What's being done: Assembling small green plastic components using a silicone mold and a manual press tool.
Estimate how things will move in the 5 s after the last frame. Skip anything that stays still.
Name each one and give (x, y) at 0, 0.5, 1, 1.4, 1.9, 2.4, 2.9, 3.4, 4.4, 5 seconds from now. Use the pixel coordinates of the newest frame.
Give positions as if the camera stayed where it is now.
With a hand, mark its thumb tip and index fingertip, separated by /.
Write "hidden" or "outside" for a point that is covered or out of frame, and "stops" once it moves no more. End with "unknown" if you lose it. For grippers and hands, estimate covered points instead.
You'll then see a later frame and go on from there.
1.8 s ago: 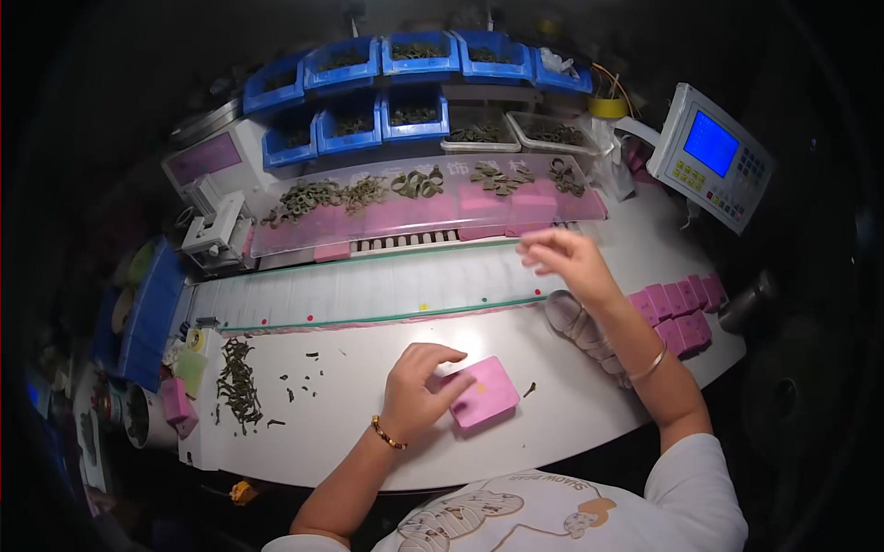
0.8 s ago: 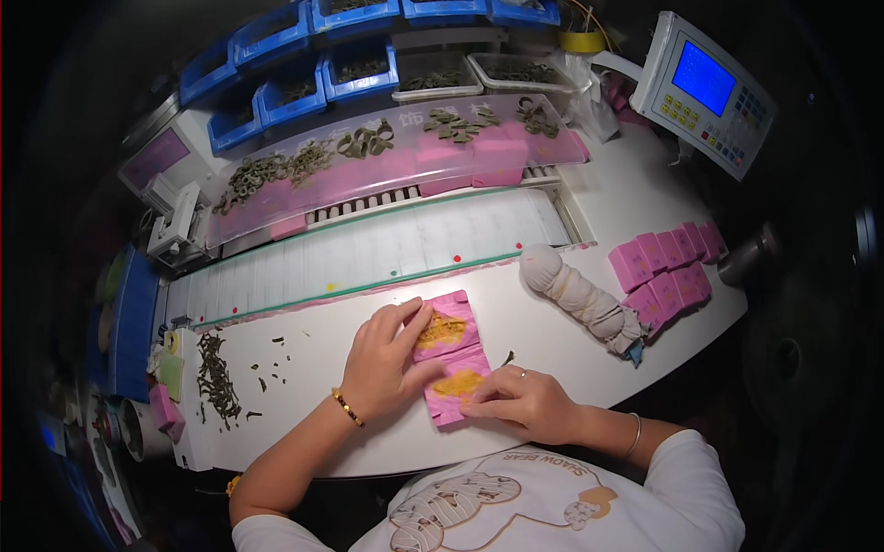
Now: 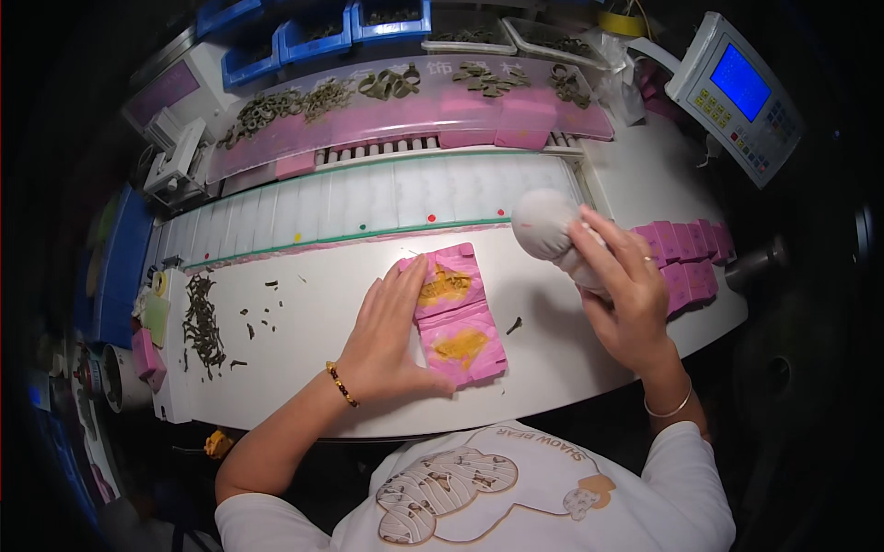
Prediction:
pink silicone mold: (453, 316) (444, 314) (450, 316) (454, 317) (455, 303) (460, 301) (451, 293) (329, 229) (195, 223) (195, 223)
pink silicone mold: (525, 123) (525, 123) (525, 123) (525, 123) (525, 123) (525, 123) (525, 123) (525, 123) (587, 149) (506, 275)
bound white cloth powder pouch: (573, 248) (507, 326) (510, 291) (499, 289) (582, 271) (591, 290) stops
left hand: (450, 391)/(420, 263) (452, 386)/(419, 259) (448, 380)/(401, 250) (447, 378)/(395, 246) (427, 339)/(390, 253) (429, 318)/(418, 277) (428, 296)/(407, 265) (358, 249)/(322, 225) (372, 277)/(340, 228) (472, 301)/(467, 242)
right hand: (593, 283)/(575, 226) (540, 350)/(507, 327) (509, 315)/(466, 289) (492, 313)/(447, 298) (577, 291)/(543, 249) (475, 314)/(461, 282) (462, 301)/(463, 271) (449, 281)/(438, 248) (567, 162)/(610, 143) (532, 279)/(507, 258)

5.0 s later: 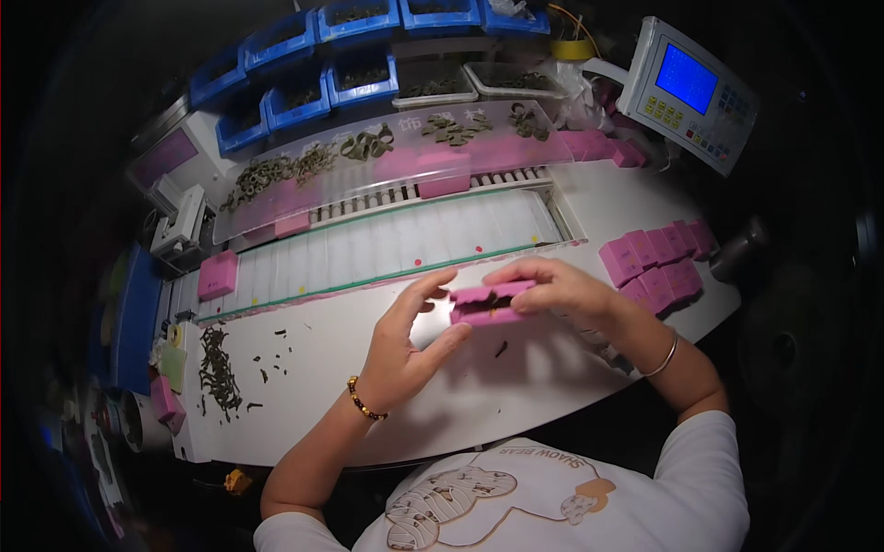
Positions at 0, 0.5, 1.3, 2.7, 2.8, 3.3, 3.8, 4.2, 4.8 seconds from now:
pink silicone mold: (490, 304) (440, 351) (437, 355) (434, 357) (434, 358) (435, 354) stops
dark green molded parts cluster: (486, 301) (426, 326) (427, 334) stops
left hand: (459, 329)/(449, 278) (403, 317)/(413, 321) (394, 316)/(404, 312) (396, 314)/(409, 310) (397, 314)/(408, 310) (400, 316)/(407, 314) (386, 313)/(391, 312) stops
right hand: (512, 303)/(489, 289) (476, 362)/(462, 311) (456, 341)/(468, 322) (443, 344)/(439, 320) (441, 343)/(441, 321) (441, 341)/(441, 323) (448, 349)/(457, 319) (449, 335)/(459, 320) (443, 337)/(450, 321)

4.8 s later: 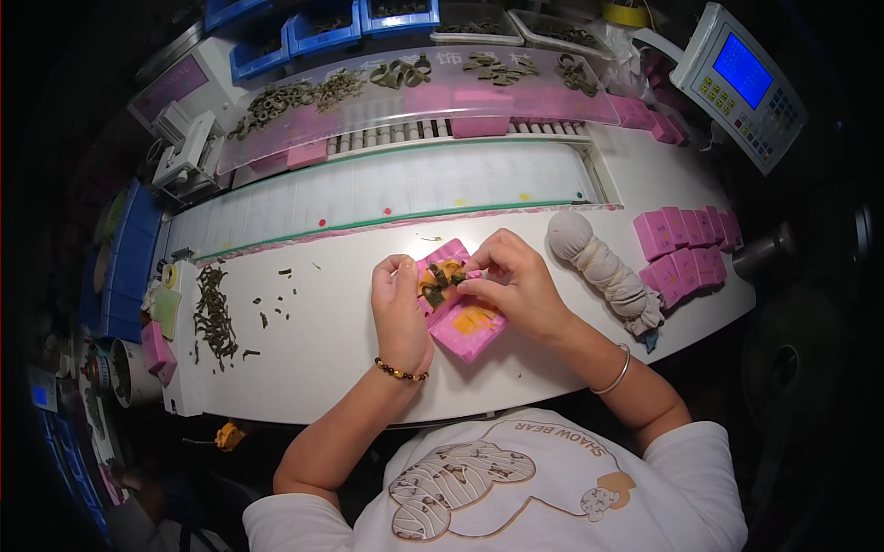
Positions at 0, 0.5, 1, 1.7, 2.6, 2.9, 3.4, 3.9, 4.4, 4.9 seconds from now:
pink silicone mold: (456, 302) (456, 301) (454, 301) (494, 321) (491, 317) (483, 319) (482, 319) (487, 320) (482, 313) (493, 331)
dark green molded parts cluster: (441, 283) (438, 280) (429, 272) (465, 291) (472, 258) (466, 259) (470, 252) (478, 247) (417, 155) (432, 213)
small pink and yellow mold insert: hidden hidden hidden hidden (477, 242) (485, 243) (496, 229) (506, 222) (401, 105) (428, 171)
left hand: (404, 258)/(410, 258) (407, 256)/(409, 255) (398, 249)/(401, 250) (457, 247)/(470, 243) (454, 278)/(458, 255) (449, 271)/(455, 258) (460, 264)/(457, 248) (465, 266)/(460, 248) (395, 189)/(411, 172) (403, 222)/(426, 223)
right hand: (465, 290)/(473, 273) (460, 284)/(472, 269) (466, 307)/(479, 257) (483, 334)/(474, 302) (475, 314)/(473, 287) (471, 313)/(469, 287) (468, 309)/(464, 284) (471, 312)/(475, 272) (470, 297)/(469, 264) (503, 290)/(492, 320)

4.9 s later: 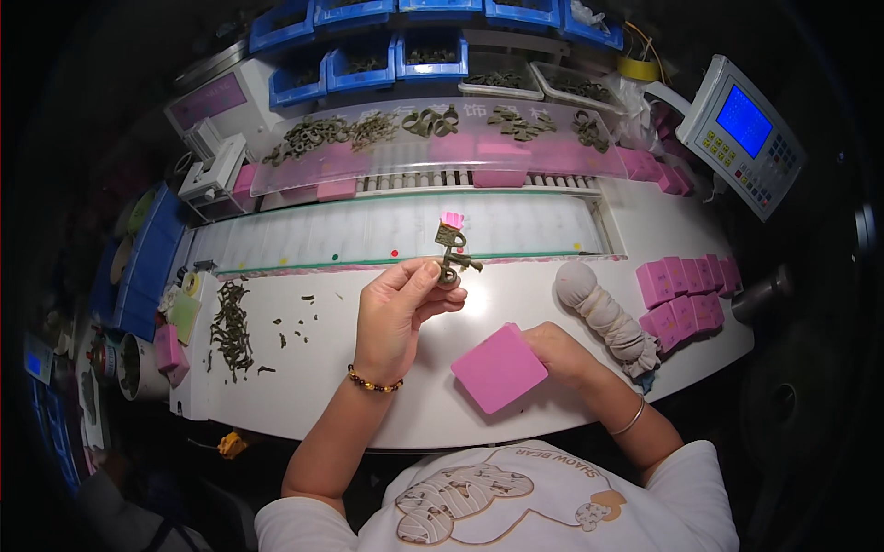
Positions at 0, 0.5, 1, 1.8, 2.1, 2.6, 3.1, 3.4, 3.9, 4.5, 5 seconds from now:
dark green molded parts cluster: (453, 258) (496, 307) (477, 302) (471, 314) (428, 288) (470, 305) (493, 300) (497, 295) (502, 304) (514, 309) (503, 333)
small pink and yellow mold insert: (452, 219) (506, 279) (512, 291) (529, 287) (629, 250) (522, 298) (529, 301) (533, 304) (539, 307) hidden hidden
left hand: (427, 264)/(446, 266) (472, 316)/(480, 310) (487, 316)/(482, 288) (488, 312)/(486, 294) (440, 286)/(441, 273) (484, 318)/(464, 264) (494, 327)/(466, 256) (485, 319)/(486, 308) (476, 313)/(479, 303) (479, 327)/(490, 318) (477, 331)/(481, 322)
right hand: (510, 332)/(499, 358) (516, 291)/(504, 276) (498, 298)/(500, 291) (535, 290)/(526, 287) (628, 254)/(617, 248) (534, 290)/(519, 280) (507, 307)/(503, 304) (512, 303)/(507, 298) (508, 309)/(505, 291) (501, 324)/(502, 316) (508, 334)/(505, 318)

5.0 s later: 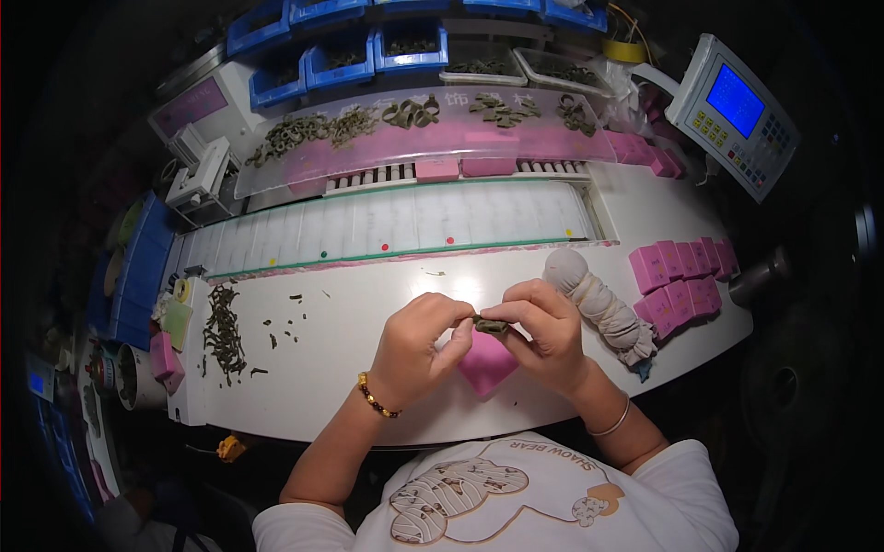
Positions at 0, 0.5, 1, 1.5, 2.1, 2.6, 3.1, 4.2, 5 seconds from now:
dark green molded parts cluster: (490, 326) (486, 343) (515, 290) (499, 303) (495, 306) (493, 311) (495, 315) (530, 92) hidden
left hand: (464, 324)/(468, 315) (460, 333)/(461, 335) (464, 310)/(470, 291) (476, 314)/(480, 282) (480, 342)/(477, 319) (470, 338)/(474, 323) (478, 348)/(473, 329) (447, 296)/(452, 302) (495, 394)/(483, 337)
right hand: (497, 326)/(491, 310) (501, 347)/(483, 336) (518, 296)/(516, 279) (515, 312)/(502, 294) (504, 318)/(494, 310) (498, 320)/(495, 320) (496, 324)/(499, 328) (523, 103)/(535, 99) (526, 318)/(522, 294)

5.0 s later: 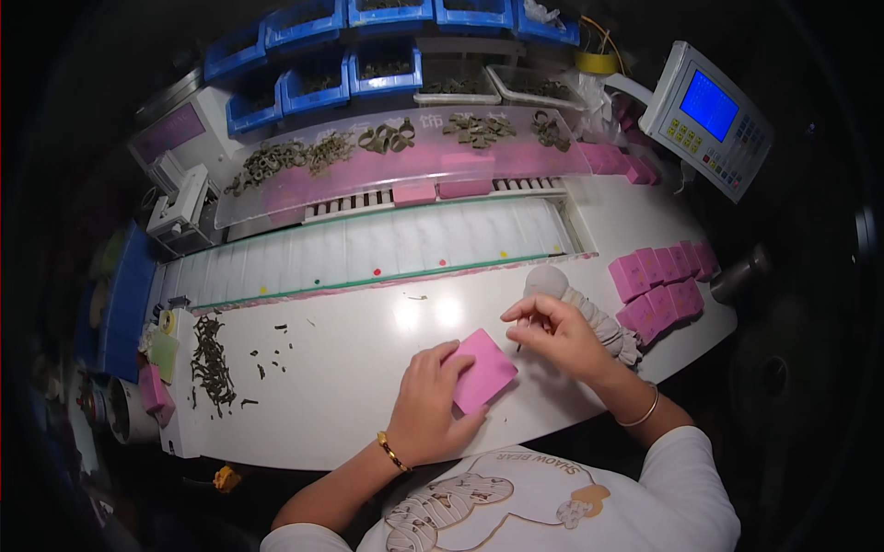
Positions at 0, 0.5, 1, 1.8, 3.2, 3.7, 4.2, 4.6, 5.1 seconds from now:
pink silicone mold: (478, 371) (456, 359) (461, 375) (468, 377) (462, 387) (461, 394) (464, 381) (473, 380) (472, 381)
bound white cloth powder pouch: (584, 316) (584, 316) (584, 316) (584, 316) (492, 334) (509, 349) (546, 397) (576, 305) (589, 313)
left hand: (485, 411)/(469, 357) (457, 398)/(437, 325) (431, 407)/(421, 332) (463, 431)/(424, 337) (456, 426)/(408, 331) (456, 423)/(408, 332) (454, 426)/(418, 335) (453, 425)/(426, 338) (453, 428)/(429, 340)
right hand: (510, 336)/(504, 314) (468, 376)/(459, 316) (502, 415)/(504, 413) (484, 310)/(477, 288) (484, 364)/(441, 348) (501, 400)/(465, 371) (540, 413)/(501, 402) (572, 320)/(545, 286) (487, 305)/(493, 300)

